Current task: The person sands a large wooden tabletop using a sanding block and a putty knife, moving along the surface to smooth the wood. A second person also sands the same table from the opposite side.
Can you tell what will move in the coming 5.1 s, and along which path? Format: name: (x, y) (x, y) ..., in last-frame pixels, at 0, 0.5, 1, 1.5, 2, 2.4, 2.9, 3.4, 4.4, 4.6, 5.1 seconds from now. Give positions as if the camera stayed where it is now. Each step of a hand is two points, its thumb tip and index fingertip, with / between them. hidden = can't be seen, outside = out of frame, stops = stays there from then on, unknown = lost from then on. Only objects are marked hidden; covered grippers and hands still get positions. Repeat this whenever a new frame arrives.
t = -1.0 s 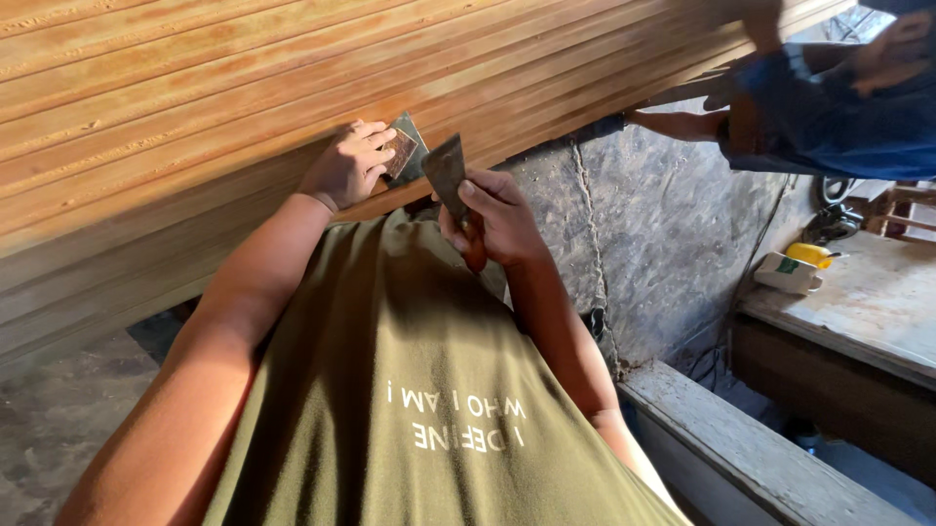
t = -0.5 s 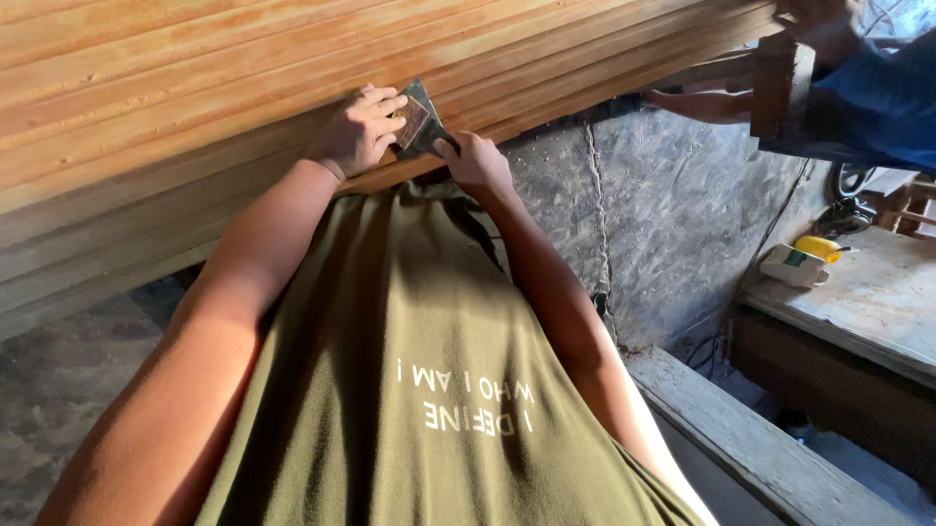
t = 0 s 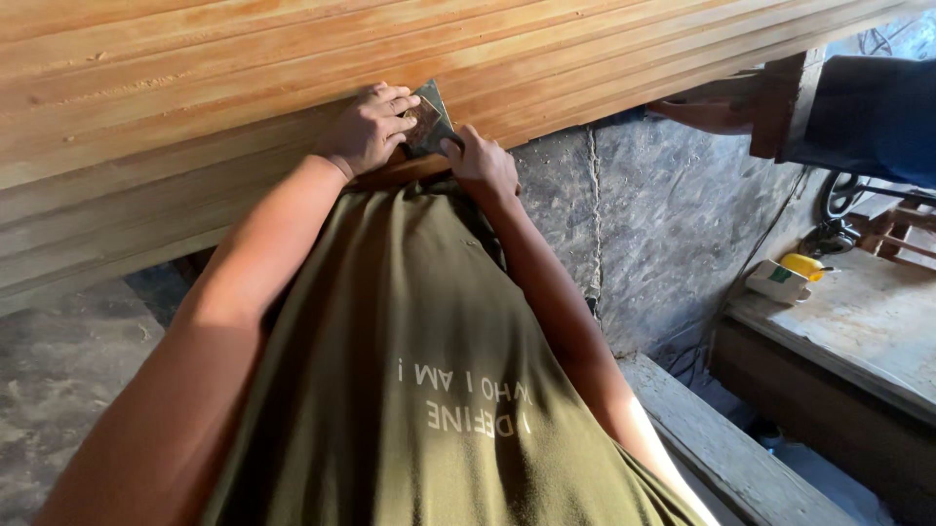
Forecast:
putty knife: (446, 140) (442, 140) (439, 141) (439, 148) (437, 152) (446, 139) (447, 138) (441, 141) (511, 128) (510, 129) (509, 47)
flat dark sanding block with brown patch: (424, 115) (426, 114) (424, 115) (427, 117) (430, 118) (427, 118) (426, 119) (423, 117) (431, 125) (422, 130) (407, 81)
left hand: (403, 138)/(414, 125) (404, 138)/(416, 123) (402, 136)/(414, 124) (404, 138)/(416, 127) (406, 139)/(418, 127) (406, 136)/(420, 124) (405, 138)/(416, 125) (403, 140)/(416, 124) (423, 173)/(433, 122) (406, 176)/(418, 131) (460, 96)/(457, 54)
right hand: (445, 143)/(461, 143) (441, 138)/(457, 140) (438, 139)/(453, 139) (439, 146)/(453, 145) (436, 150)/(452, 152) (439, 146)/(454, 145) (443, 143)/(453, 139) (438, 138)/(454, 143) (498, 149)/(498, 127) (502, 153)/(500, 135) (523, 86)/(520, 33)

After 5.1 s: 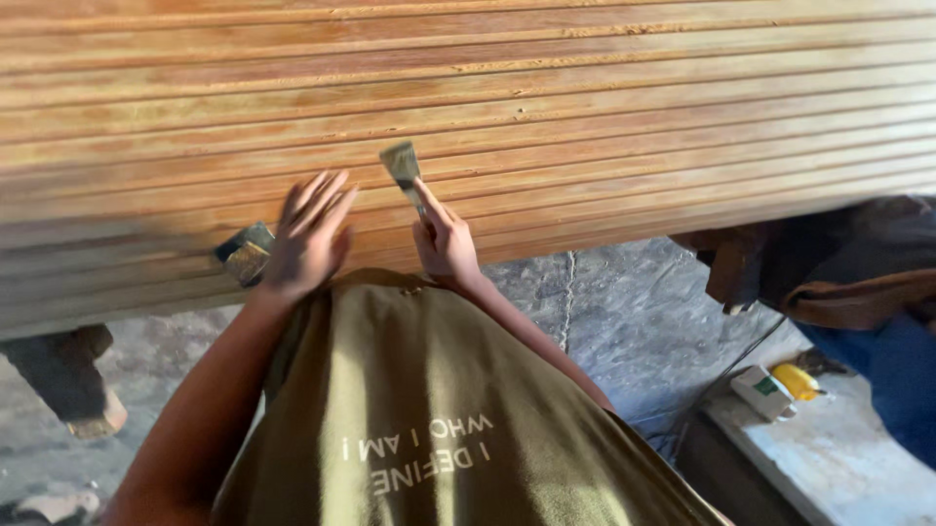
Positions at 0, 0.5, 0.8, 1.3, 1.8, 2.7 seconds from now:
putty knife: (411, 186) (361, 96) (349, 73) (349, 66) (348, 64) (341, 67)
left hand: (349, 226)/(348, 190) (363, 135)/(351, 79) (347, 115)/(343, 57) (352, 108)/(344, 52) (347, 107)/(341, 50) (346, 104)/(333, 48)
right hand: (422, 223)/(424, 176) (364, 138)/(361, 94) (350, 113)/(351, 67) (350, 109)/(352, 67) (349, 107)/(349, 64) (346, 107)/(343, 66)

